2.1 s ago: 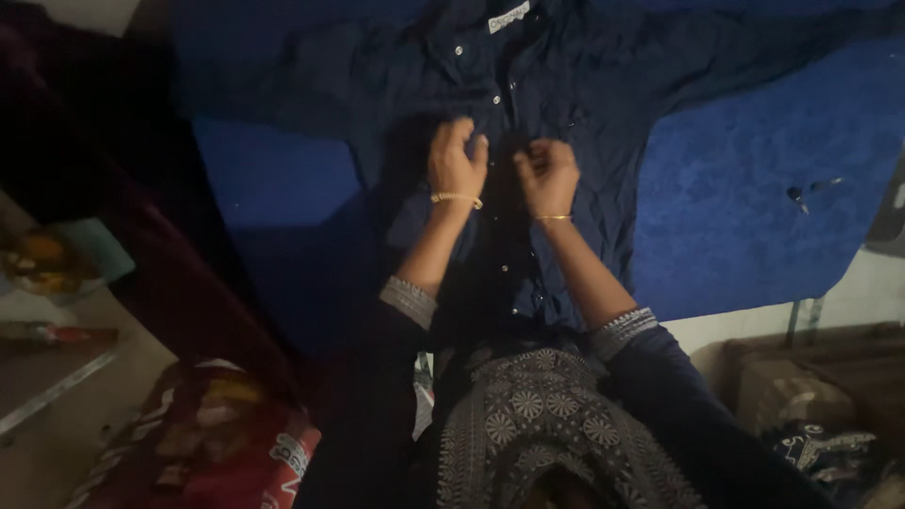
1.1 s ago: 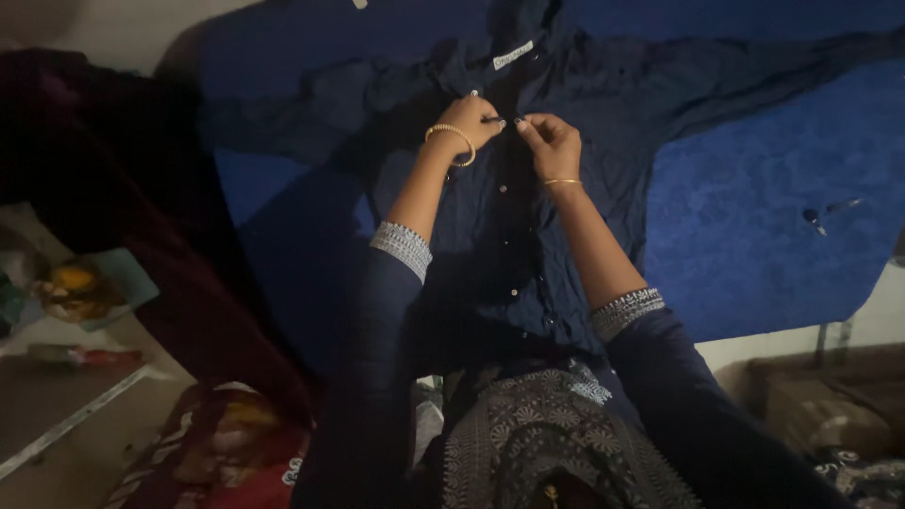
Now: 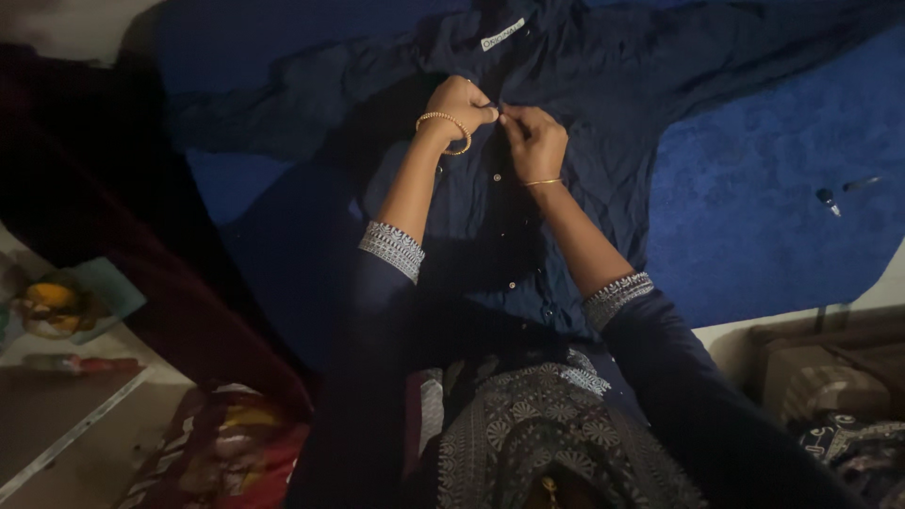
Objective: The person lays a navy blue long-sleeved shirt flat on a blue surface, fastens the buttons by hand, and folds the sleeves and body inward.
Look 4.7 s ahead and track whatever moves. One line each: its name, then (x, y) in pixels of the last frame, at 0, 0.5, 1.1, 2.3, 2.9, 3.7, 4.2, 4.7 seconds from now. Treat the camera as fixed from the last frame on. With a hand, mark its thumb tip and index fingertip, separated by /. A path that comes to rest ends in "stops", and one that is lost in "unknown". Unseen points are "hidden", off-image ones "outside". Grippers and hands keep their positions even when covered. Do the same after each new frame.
left hand: (494, 116)/(488, 110) (495, 110)/(488, 105) (483, 156)/(471, 137) (490, 188)/(479, 177) (495, 190)/(484, 174) (505, 231)/(496, 226) stops
right hand: (505, 116)/(508, 107) (503, 109)/(505, 102) (514, 173)/(532, 152) (503, 190)/(504, 183) (507, 193)/(507, 190) (525, 241)/(529, 223) (516, 239)/(518, 232) (513, 238)/(512, 230)

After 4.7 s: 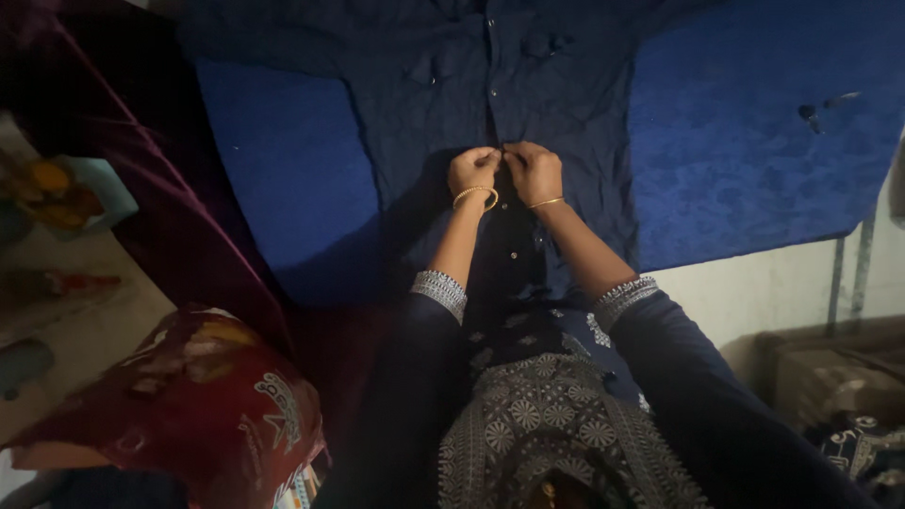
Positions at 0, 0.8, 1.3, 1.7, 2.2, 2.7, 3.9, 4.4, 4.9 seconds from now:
navy blue long-sleeved shirt: (495, 102) (493, 98) (496, 99) (496, 98) (490, 118) (493, 128) (489, 129) (494, 142) (493, 164)
left hand: (498, 152)/(494, 152) (497, 150)/(492, 150) (497, 150)/(492, 150) (497, 150)/(494, 148) (504, 220)/(490, 219) (500, 218)/(495, 214) (499, 208)/(499, 206) (502, 242)/(492, 231) (511, 285)/(498, 280)
right hand: (509, 152)/(509, 145) (506, 154)/(506, 144) (506, 154)/(505, 145) (509, 158)/(503, 142) (526, 222)/(530, 205) (508, 227)/(510, 220) (504, 228)/(501, 217) (524, 264)/(522, 237) (530, 278)/(535, 269)

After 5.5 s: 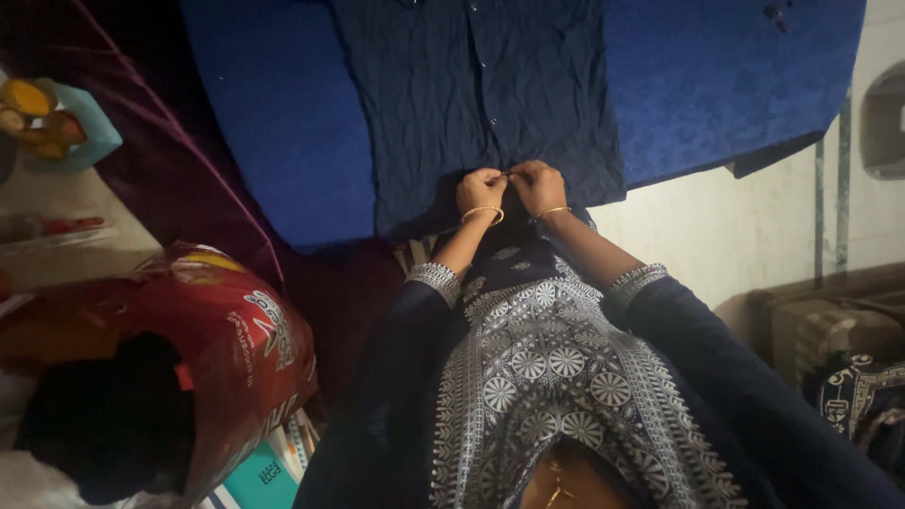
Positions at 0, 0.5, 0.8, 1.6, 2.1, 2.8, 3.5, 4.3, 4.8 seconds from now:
navy blue long-sleeved shirt: (484, 62) (483, 65) (487, 63) (492, 54) (488, 33) (473, 21) (473, 21) (473, 21) (488, 32)
left hand: (504, 174)/(498, 174) (503, 176)/(499, 174) (504, 179)/(501, 176) (437, 209)/(401, 200) (423, 172)/(406, 168) (519, 104)/(501, 61) (426, 58)/(380, 32) outside outside
right hand: (514, 174)/(514, 169) (513, 178)/(512, 174) (515, 179)/(516, 181) (592, 185)/(625, 157) (605, 154)/(622, 132) (508, 88)/(522, 47) outside outside outside

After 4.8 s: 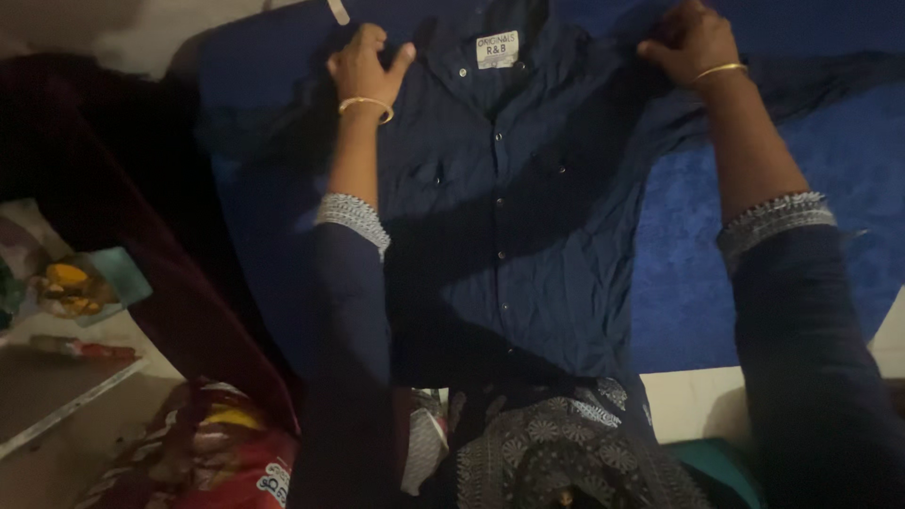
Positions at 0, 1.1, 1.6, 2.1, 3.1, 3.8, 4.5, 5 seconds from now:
navy blue long-sleeved shirt: (506, 198) (511, 352) (465, 247) (535, 308) (510, 214) (522, 204) (506, 169) (482, 161)
left hand: (404, 52)/(384, 46) (191, 356)/(137, 320) (19, 111)/outside (316, 391)/(294, 386) (368, 277)/(374, 275) (402, 148)/(380, 147) (407, 263)/(395, 259) (408, 275)/(406, 268)
right hand: (653, 48)/(672, 25) (787, 189)/(799, 142) unknown

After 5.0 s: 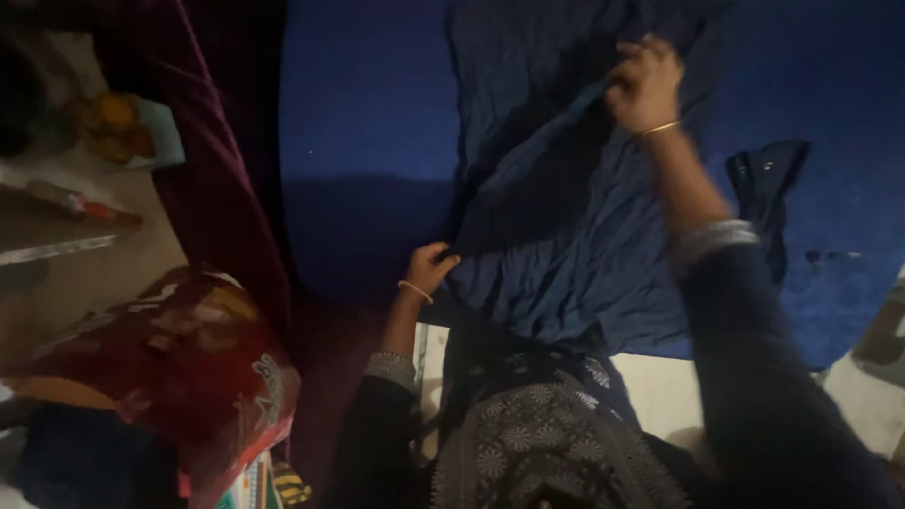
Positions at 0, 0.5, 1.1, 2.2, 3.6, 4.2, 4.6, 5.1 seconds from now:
navy blue long-sleeved shirt: (580, 163) (580, 155) (586, 151) (594, 200) (589, 186) (600, 189) (588, 182) (607, 162)
left hand: (457, 257)/(454, 250) (461, 239)/(443, 224) (502, 263)/(467, 234) (504, 313)/(486, 311) (584, 359)/(588, 351) (613, 305)/(602, 288) (634, 192)/(626, 196) (677, 108)/(685, 79)
right hand: (620, 90)/(616, 75) (559, 88)/(562, 60) (543, 71)/(563, 16) (647, 315)/(669, 323) (837, 304)/(846, 297) (640, 265)/(660, 242) (664, 294)/(672, 278) (661, 294)/(668, 279)

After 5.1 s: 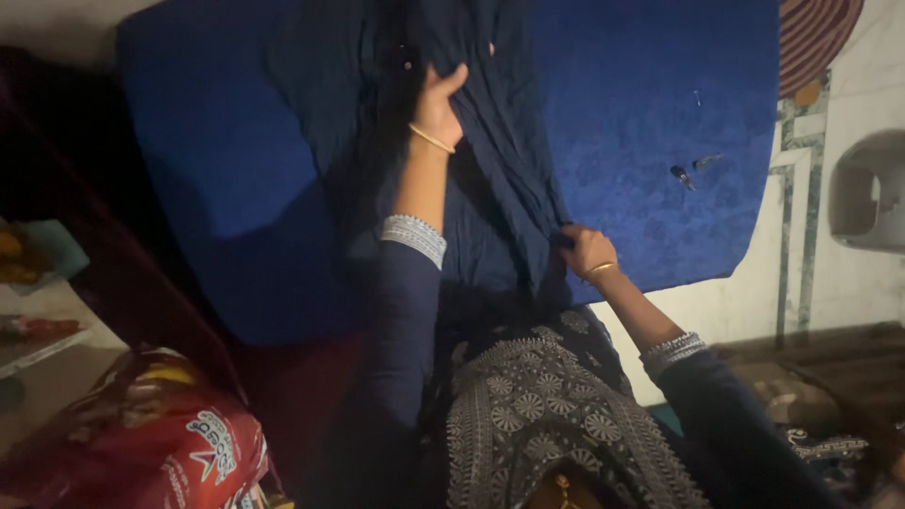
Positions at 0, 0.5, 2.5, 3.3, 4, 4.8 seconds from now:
navy blue long-sleeved shirt: (431, 141) (446, 143) (386, 185) (437, 205) (474, 172) (464, 180)
left hand: (461, 69)/(462, 38) (459, 101)/(421, 59) (466, 297)/(457, 288) (361, 247)/(362, 249) (391, 54)/(384, 62) (473, 328)/(466, 290)
right hand: (561, 247)/(564, 230) (575, 221)/(583, 226) (444, 154)/(452, 102) (418, 344)/(415, 330) (494, 328)/(494, 323) (483, 300)/(486, 289)

